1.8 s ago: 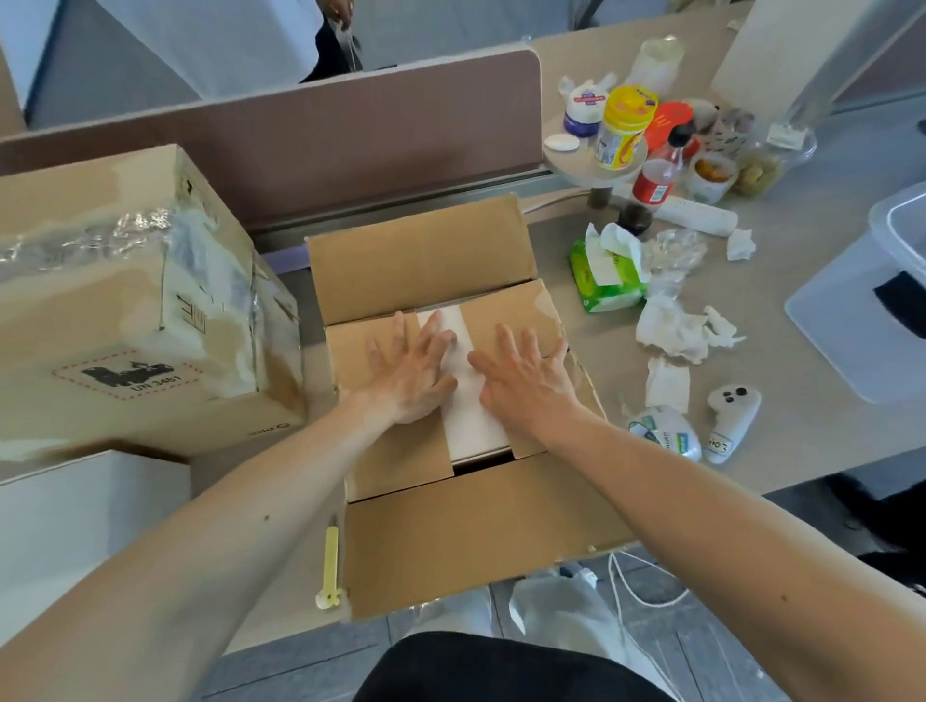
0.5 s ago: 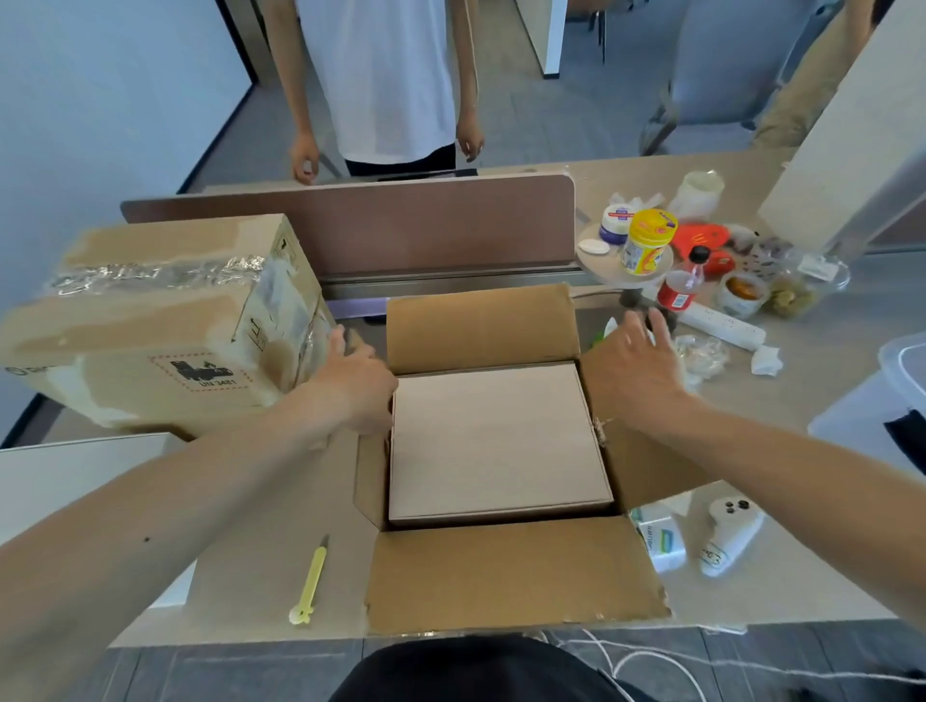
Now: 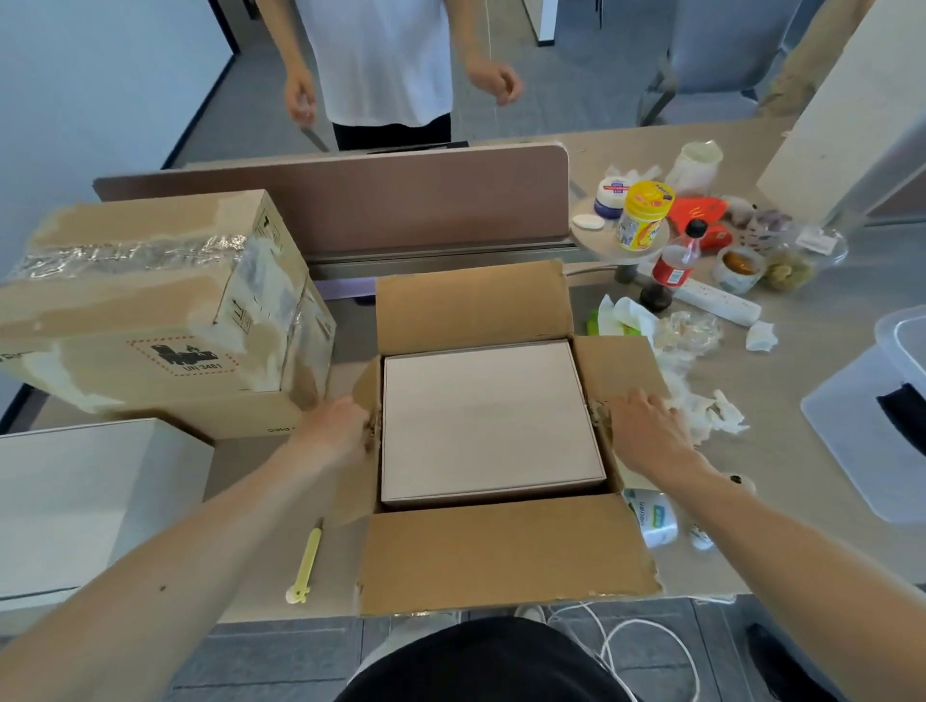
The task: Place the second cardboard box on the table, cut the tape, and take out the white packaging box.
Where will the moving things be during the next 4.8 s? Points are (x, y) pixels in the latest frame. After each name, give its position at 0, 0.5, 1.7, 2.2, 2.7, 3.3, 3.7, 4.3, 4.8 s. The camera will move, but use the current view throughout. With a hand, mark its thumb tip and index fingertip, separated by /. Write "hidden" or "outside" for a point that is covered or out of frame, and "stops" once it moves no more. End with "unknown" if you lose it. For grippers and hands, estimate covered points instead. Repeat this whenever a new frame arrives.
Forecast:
brown cardboard shipping box: (492, 434) (490, 384) stops
white packaging box: (488, 421) (485, 419) (488, 419) (491, 392) (496, 335) (289, 300) (78, 357) outside (49, 458)
left hand: (357, 436)/(360, 438) (424, 435)/(398, 415) (475, 439)/(416, 400) (476, 394)/(416, 345) (478, 374)/(406, 295) (256, 372)/(95, 292) outside outside outside
right hand: (631, 418)/(618, 415) (576, 446)/(586, 416) (541, 442)/(561, 387) (542, 431)/(570, 367) (547, 388)/(582, 316) (344, 347)/(376, 231) (26, 420)/(73, 267) outside outside

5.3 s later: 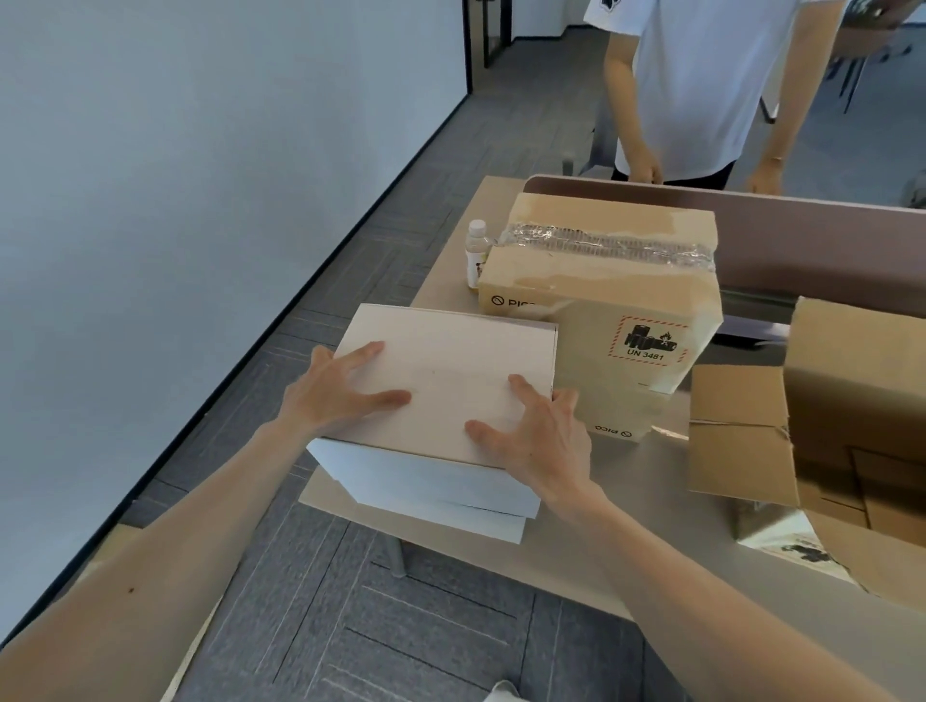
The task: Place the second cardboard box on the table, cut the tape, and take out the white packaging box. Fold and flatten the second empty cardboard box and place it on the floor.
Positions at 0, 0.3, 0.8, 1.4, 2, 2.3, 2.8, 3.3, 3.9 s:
brown cardboard shipping box: (832, 456) (832, 456) (832, 456) (845, 483) (809, 489) (803, 495) (819, 495) (816, 483) (812, 486)
white packaging box: (434, 398) (440, 393) (403, 409) stops
left hand: (410, 392)/(376, 341) (416, 381)/(386, 346) (687, 421)/(677, 395) (851, 441)/(829, 419) (796, 426)/(757, 408) (758, 407)/(713, 388) (747, 375)/(712, 355) (888, 430)/(845, 408) (883, 479)/(823, 469)
right hand: (471, 421)/(513, 375) (488, 418)/(516, 375) (719, 420)/(711, 430) outside outside outside outside outside outside

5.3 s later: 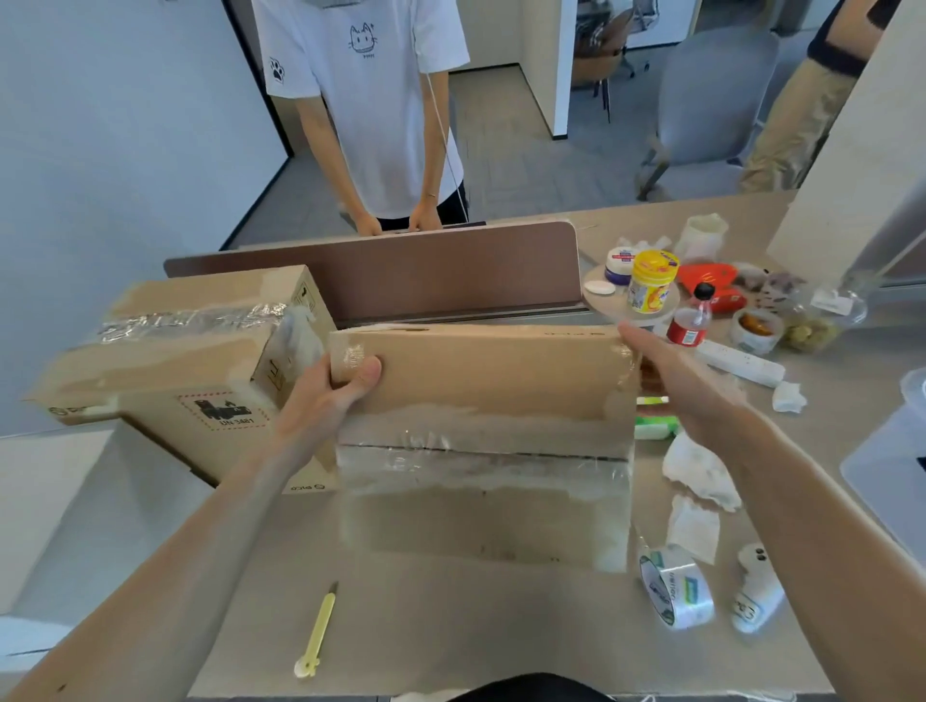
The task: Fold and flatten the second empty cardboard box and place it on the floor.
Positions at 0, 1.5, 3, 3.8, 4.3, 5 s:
brown cardboard shipping box: (488, 449) (497, 414) (504, 494) (505, 509) stops
yellow utility knife: (317, 633) (317, 633) (317, 633) (346, 532) (417, 477) (415, 486)
left hand: (387, 359)/(383, 359) (387, 350)/(370, 330) (342, 557)/(328, 560) (354, 523)/(345, 516) (423, 465)/(404, 459) (420, 511)/(410, 454)
right hand: (614, 324)/(600, 361) (591, 349)/(611, 332) (458, 478)/(462, 435) (450, 484)/(453, 463) (419, 460)/(403, 467) (418, 488)/(416, 487)

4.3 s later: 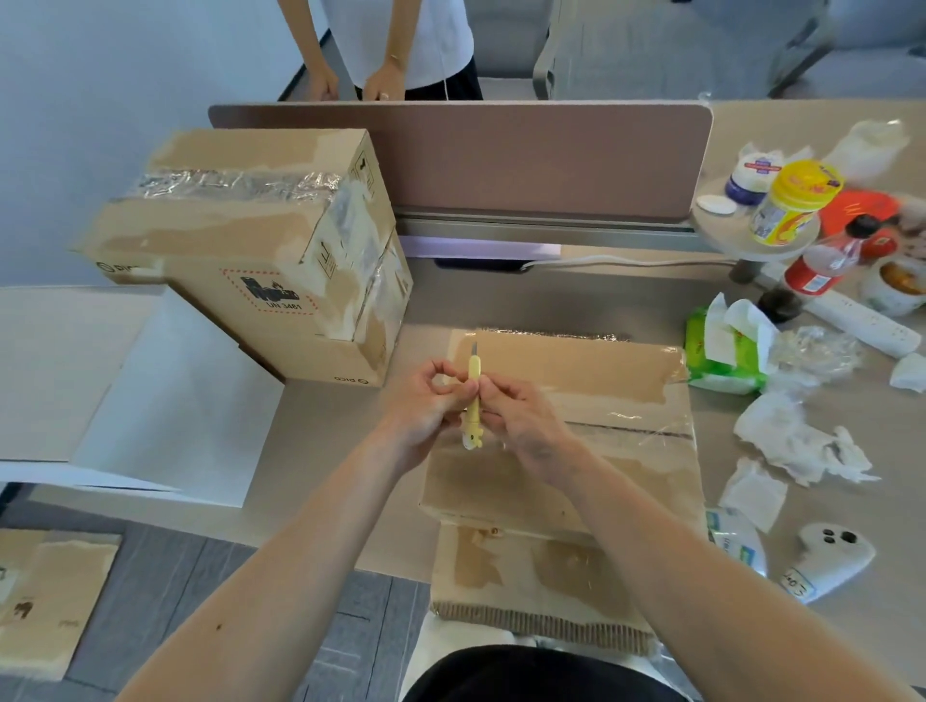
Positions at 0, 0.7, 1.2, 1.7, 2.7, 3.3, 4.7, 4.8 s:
yellow utility knife: (473, 400) (466, 406) (452, 408) (464, 416) (628, 438) (686, 449) (773, 464) (763, 465)
left hand: (479, 387)/(459, 377) (467, 431)/(463, 370) (467, 430)/(461, 366) (467, 431)/(461, 368) (543, 431)/(536, 376) (622, 482)/(600, 377) (604, 442)/(651, 364) (603, 432)/(652, 367)
right hand: (476, 381)/(457, 385) (470, 408)/(467, 406) (462, 409)/(459, 418) (471, 410)/(482, 422) (636, 423)/(623, 422) (682, 430)/(665, 428) (751, 461)/(738, 469) (741, 463)/(727, 475)

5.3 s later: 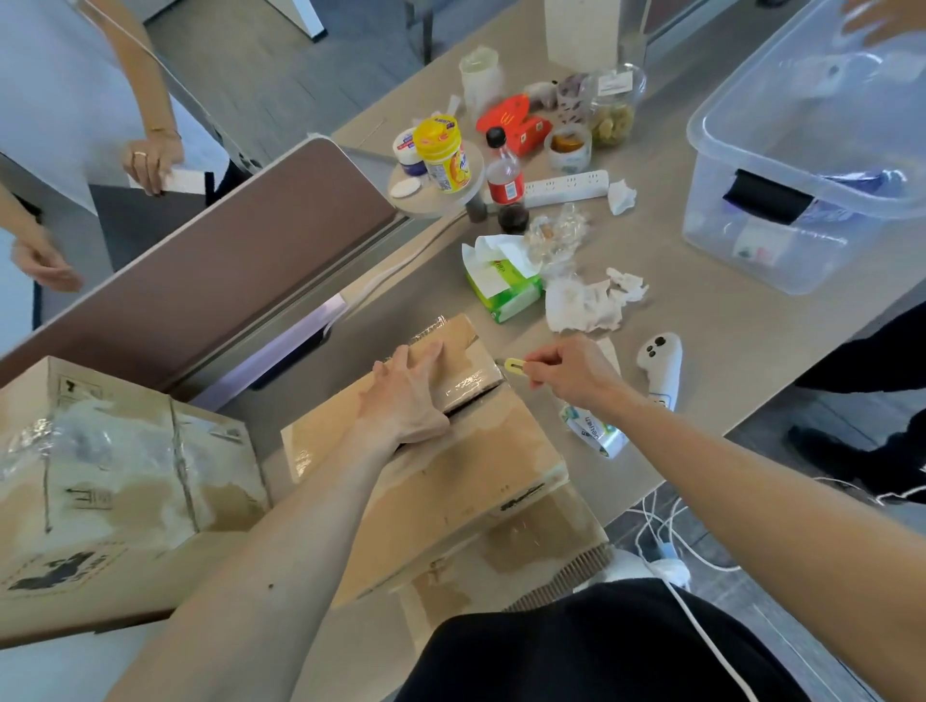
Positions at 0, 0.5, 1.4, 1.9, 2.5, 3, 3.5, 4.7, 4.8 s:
yellow utility knife: (518, 368) (524, 389) (535, 385) (545, 359) (443, 397) (285, 477) (256, 496) (276, 535) (276, 531)
left hand: (437, 425)/(437, 343) (433, 423)/(436, 344) (430, 423)/(432, 342) (432, 419)/(435, 341) (411, 414)/(414, 407) (282, 498)/(313, 492) (268, 513)/(259, 517) (275, 542)/(288, 532) (275, 541)/(290, 533)
right hand: (528, 366)/(525, 379) (535, 387)/(541, 408) (536, 388)/(525, 392) (556, 354)/(539, 358) (454, 383)/(467, 405) (314, 473)/(295, 499) (297, 480)/(311, 481) (369, 591)/(351, 481) (366, 589)/(349, 480)

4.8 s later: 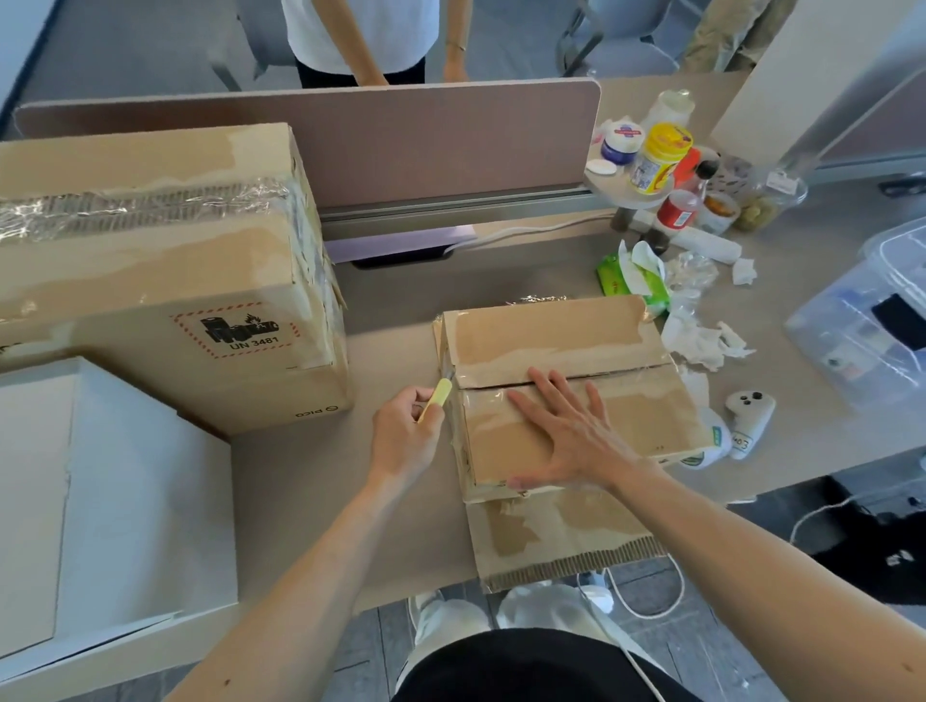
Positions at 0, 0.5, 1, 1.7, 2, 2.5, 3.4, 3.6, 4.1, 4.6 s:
yellow utility knife: (437, 397) (442, 401) (445, 412) (446, 395) (445, 397) (453, 419) (449, 464) (399, 492) (399, 549) (404, 550)
left hand: (437, 404)/(444, 404) (437, 409)/(441, 417) (447, 420)/(449, 432) (444, 397)/(447, 406) (446, 399)/(447, 409) (455, 420)/(453, 437) (446, 465)/(452, 478) (396, 505)/(403, 511) (405, 551)/(400, 553) (441, 404)/(422, 402)

